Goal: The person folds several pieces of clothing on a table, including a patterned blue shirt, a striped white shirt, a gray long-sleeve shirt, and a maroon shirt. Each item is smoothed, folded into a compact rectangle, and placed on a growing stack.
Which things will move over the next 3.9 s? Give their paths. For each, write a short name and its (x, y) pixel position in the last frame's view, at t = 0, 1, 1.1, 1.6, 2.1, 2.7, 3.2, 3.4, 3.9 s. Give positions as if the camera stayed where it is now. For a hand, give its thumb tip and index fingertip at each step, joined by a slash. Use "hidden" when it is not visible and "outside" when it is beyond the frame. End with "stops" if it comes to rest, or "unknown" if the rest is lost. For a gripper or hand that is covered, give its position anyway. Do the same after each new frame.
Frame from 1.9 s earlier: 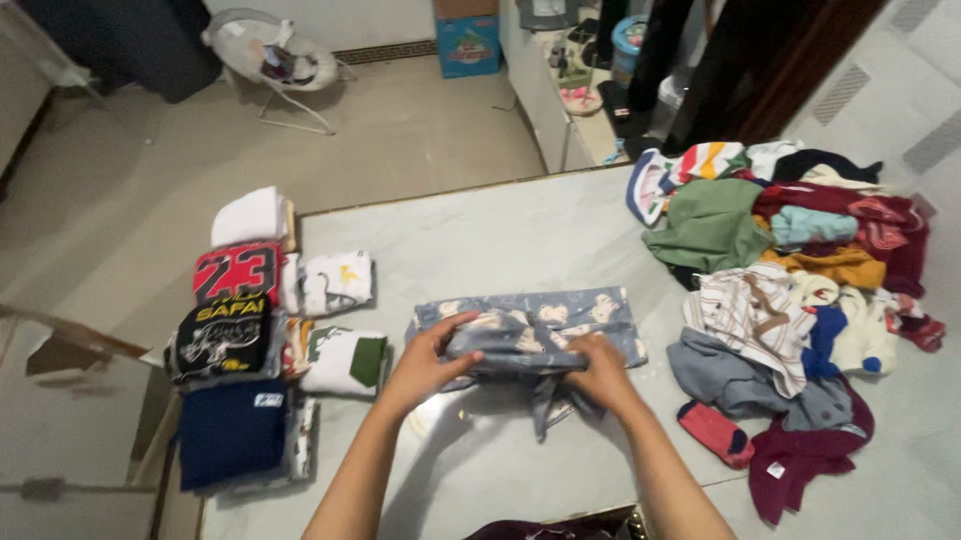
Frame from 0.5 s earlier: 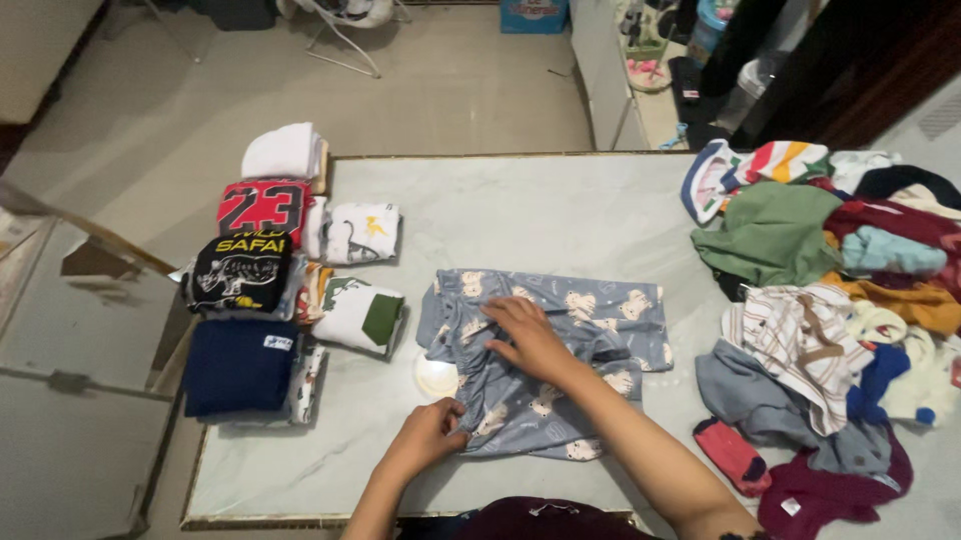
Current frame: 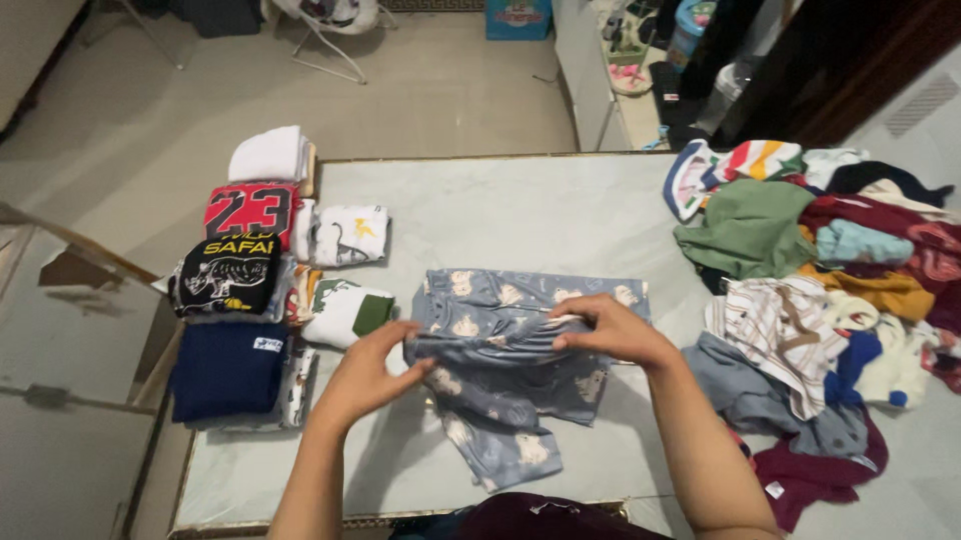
blue bear-print shorts: (495, 382) (564, 320) (532, 335) (530, 344) (530, 360) (521, 353) (526, 312) (518, 299) (510, 304)
left hand: (425, 366)/(415, 333) (432, 295)/(435, 270) (401, 323)/(397, 305) (445, 421)/(449, 404) (480, 332)/(461, 300) (455, 452)/(452, 420) (434, 329)/(437, 333) (433, 308)/(424, 300) (456, 339)/(434, 346)
right hand: (563, 342)/(560, 329) (549, 465)/(523, 427) (541, 475)/(521, 442) (619, 452)/(616, 433) (581, 284)/(596, 283) (639, 450)/(624, 414) (620, 266)/(610, 266) (586, 219)/(576, 230) (566, 274)/(582, 264)

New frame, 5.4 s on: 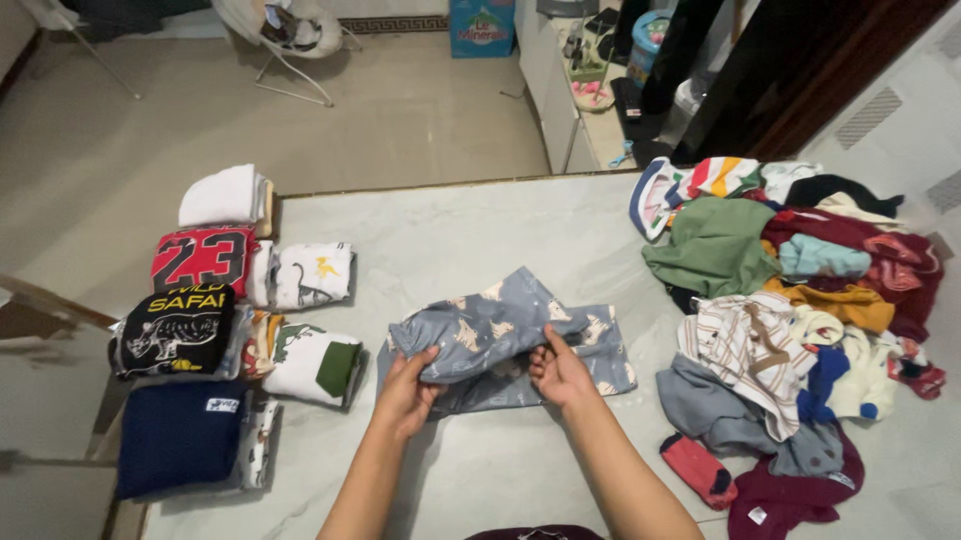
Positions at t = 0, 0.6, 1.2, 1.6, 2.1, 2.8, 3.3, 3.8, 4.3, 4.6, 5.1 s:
blue bear-print shorts: (480, 330) (498, 367) (491, 359) (490, 356) (500, 357) (505, 351) (463, 358) (437, 365) (438, 392) (531, 389) (539, 391)
blue bear-print shirt: (589, 353) (589, 353) (589, 353) (589, 353) (589, 353) (534, 386) (536, 376) (487, 331) (450, 335) (464, 337) (497, 331)
left hand: (432, 351)/(429, 337) (429, 382)/(432, 377) (438, 380)/(441, 376) (448, 389)/(424, 372) (465, 371)/(456, 343) (475, 354)/(460, 315) (535, 390)/(538, 352) (472, 407)/(467, 367) (492, 412)/(446, 370) (506, 383)/(505, 364) (509, 355)/(500, 345)
right hand: (547, 325)/(540, 338) (573, 428)/(582, 400) (567, 339)/(571, 331) (565, 340)/(582, 321) (568, 338)/(588, 324) (588, 349)/(635, 332) (555, 351)/(578, 331) (490, 368)/(503, 328) (490, 375)/(464, 354) (520, 362)/(493, 350) (559, 380)/(585, 368)

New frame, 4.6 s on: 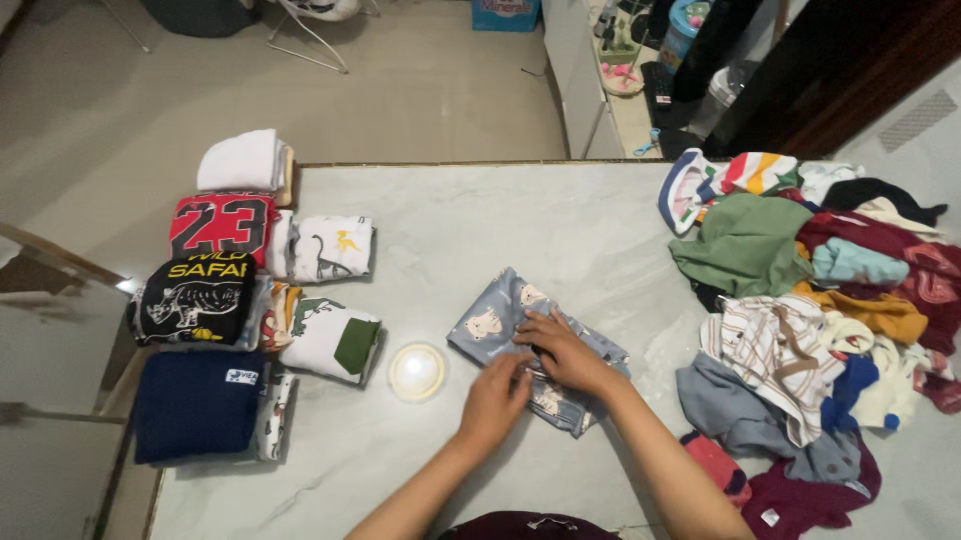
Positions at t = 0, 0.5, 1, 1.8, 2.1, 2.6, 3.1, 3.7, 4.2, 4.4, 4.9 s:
blue bear-print shirt: (503, 327) (524, 326) (525, 327) (519, 333) (521, 315) (519, 323) (520, 320) (511, 330) (495, 310) (493, 309) (506, 321)
left hand: (529, 375)/(528, 356) (532, 347)/(523, 336) (536, 351)/(531, 343) (511, 329)/(518, 334) (537, 343)/(534, 342) (518, 318)/(513, 312) (527, 316)/(517, 305) (534, 291)/(532, 292) (519, 356)/(512, 335) (488, 355)/(482, 343) (508, 382)/(505, 375)
right hand: (542, 354)/(516, 341) (579, 376)/(606, 365) (605, 359)/(589, 349) (530, 378)/(529, 368) (519, 346)/(528, 321) (515, 373)/(510, 337) (517, 362)/(520, 339) (518, 345)/(516, 323) (500, 357)/(492, 332) (503, 365)/(494, 344) (505, 391)/(486, 331)

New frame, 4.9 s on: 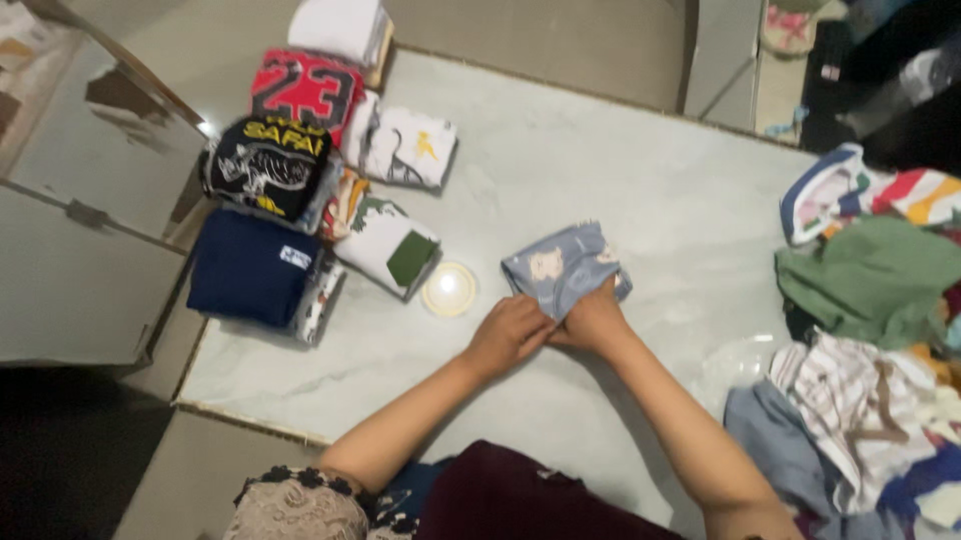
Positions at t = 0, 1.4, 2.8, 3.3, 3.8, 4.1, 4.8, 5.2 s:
blue bear-print shirt: (565, 270) (373, 349) hidden hidden hidden hidden hidden hidden
folded clothes stack with navy top: (255, 270) (255, 270) (364, 353) (310, 333) (254, 275) (240, 279) (227, 273) (178, 273)
left hand: (549, 333)/(547, 325) (319, 381)/(300, 354) (338, 355)/(348, 332) (289, 323)/(298, 294) (240, 260)/(264, 247) (217, 256)/(216, 220) (227, 253)/(201, 210) (151, 255)/(157, 208)
right hand: (541, 339)/(539, 274) (414, 308)/(417, 292) (406, 331)/(422, 314) (351, 320)/(375, 302) (292, 265)/(317, 258) (308, 268)/(350, 255) (307, 262)/(335, 243) (309, 275)/(346, 245)

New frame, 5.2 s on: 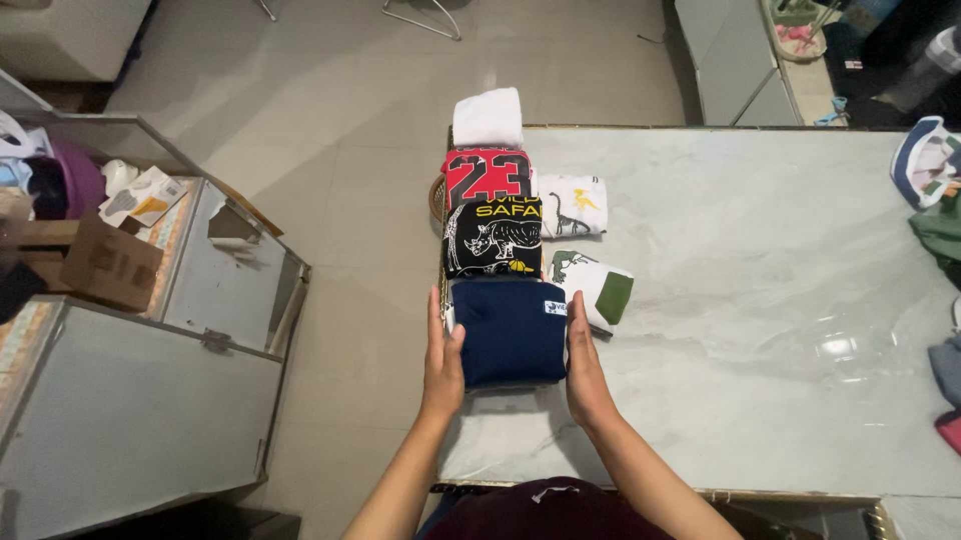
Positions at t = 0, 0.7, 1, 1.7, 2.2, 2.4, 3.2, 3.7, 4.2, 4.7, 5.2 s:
folded clothes stack with navy top: (508, 333) (482, 332) stops
white striped shirt: outside outside outside outside (806, 367) (764, 361) (802, 398) (732, 346) (735, 344) (745, 356) (849, 384)
folded white and green garment: (592, 289) (604, 272) (647, 266) stops
left hand: (459, 325)/(430, 287) (654, 379)/(646, 343) (793, 369)/(782, 345) (925, 396)/(925, 388) (731, 374)/(735, 351) (688, 340)/(691, 318) (743, 309)/(750, 292) (686, 397)/(647, 381) (667, 388)/(641, 360) (658, 313)/(659, 303) (796, 311)/(792, 275)
right hand: (581, 322)/(579, 295) (608, 308)/(628, 272) (782, 353)/(782, 335) outside (871, 384)/(862, 362) (888, 397)/(880, 355) outside (807, 422)/(827, 382) (766, 339)/(751, 323) (858, 319)/(873, 301) outside

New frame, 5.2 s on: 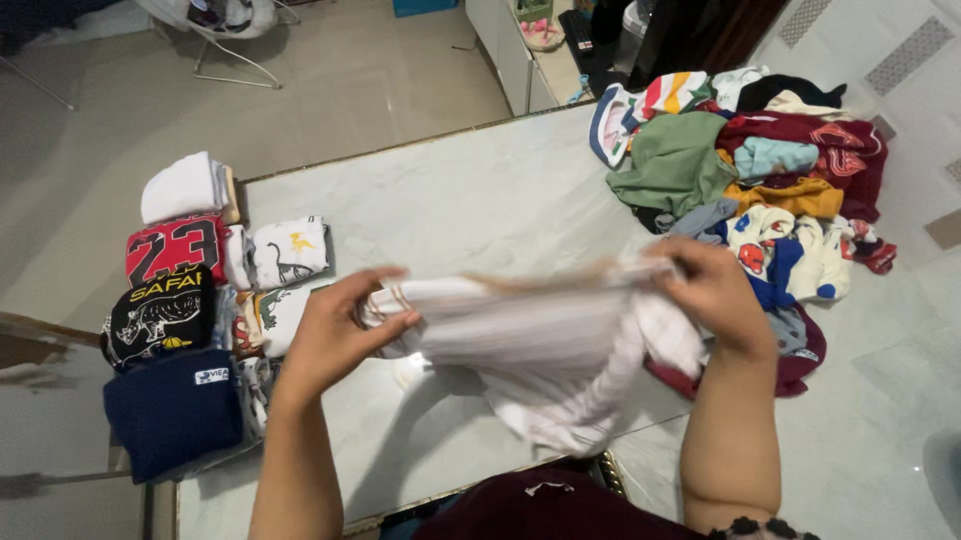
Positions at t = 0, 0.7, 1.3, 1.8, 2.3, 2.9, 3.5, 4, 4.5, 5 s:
white striped shirt: (541, 345) (560, 312) (494, 297) (494, 305) (483, 302) (483, 302) (480, 302) (485, 301) (488, 306) (481, 299)
left hand: (408, 309)/(400, 277) (482, 370)/(462, 335) (420, 353)/(393, 338) (380, 377)/(383, 356) (379, 385)/(383, 368) (383, 347)/(381, 346) (383, 345)/(379, 350) (395, 363)/(388, 346) (395, 355)/(389, 357) (392, 358)/(383, 360)
right hand: (644, 270)/(640, 256) (534, 207)/(526, 176) (588, 361)/(606, 360) (579, 399)/(586, 372) (599, 341)/(601, 332) (584, 303)/(590, 289) (585, 299)/(595, 289) (445, 356)/(440, 324) (437, 325)/(450, 324) (507, 301)/(508, 291)

